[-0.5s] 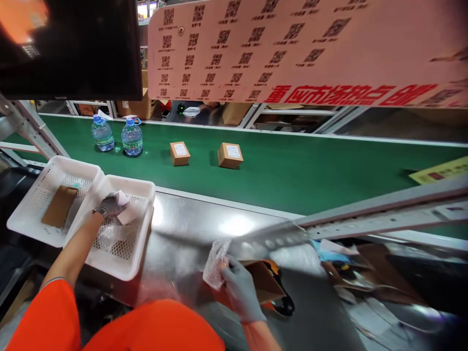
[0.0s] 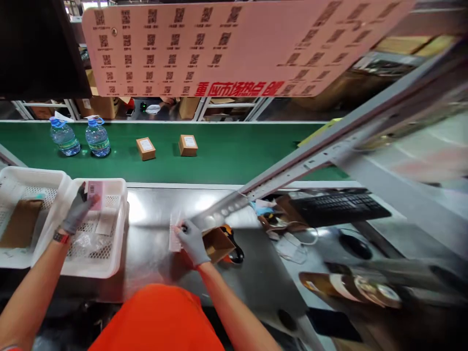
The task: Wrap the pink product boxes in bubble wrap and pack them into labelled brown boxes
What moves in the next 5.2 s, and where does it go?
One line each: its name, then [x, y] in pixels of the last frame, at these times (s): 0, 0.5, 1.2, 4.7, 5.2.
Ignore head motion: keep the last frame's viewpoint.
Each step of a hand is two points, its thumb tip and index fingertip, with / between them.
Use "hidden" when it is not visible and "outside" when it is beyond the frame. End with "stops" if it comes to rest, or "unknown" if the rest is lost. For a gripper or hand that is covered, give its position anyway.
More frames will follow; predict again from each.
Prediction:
pink product box: [94, 195] [164, 265] [183, 294] hidden [175, 275]
bubble wrap pouch: [176, 232] [172, 239] [182, 253] hidden [166, 260]
left hand: [106, 200]/[105, 190] [156, 255]/[170, 255] [190, 289]/[178, 281] unknown
right hand: [173, 226]/[179, 230] [172, 249]/[174, 256] [190, 264]/[186, 267] unknown

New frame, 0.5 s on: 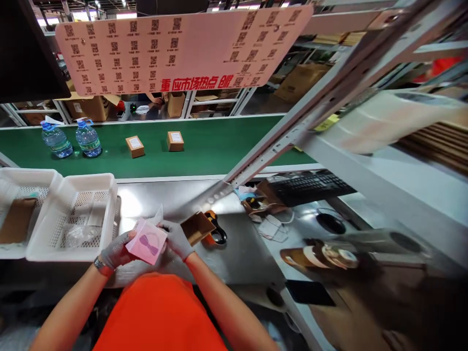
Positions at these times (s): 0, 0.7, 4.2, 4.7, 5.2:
pink product box: [147, 242] [163, 265] hidden [160, 253] [160, 238]
bubble wrap pouch: [155, 220] [163, 231] hidden [152, 242] [149, 228]
left hand: [138, 231]/[152, 234] [168, 258]/[161, 256] unknown
right hand: [155, 228]/[157, 235] [170, 239]/[167, 243] unknown

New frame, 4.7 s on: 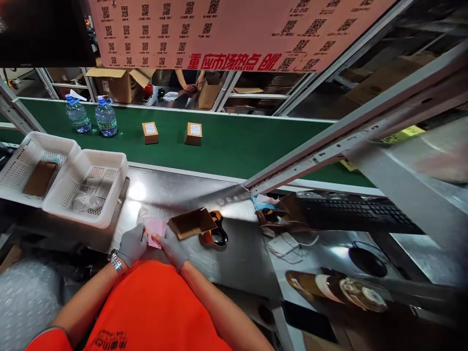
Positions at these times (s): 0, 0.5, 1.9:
pink product box: [155, 232] [158, 219] [155, 220]
bubble wrap pouch: [150, 220] [150, 209] [148, 211]
right hand: [154, 230]/[155, 227] [159, 222]/[163, 219] [156, 222]/[161, 227]

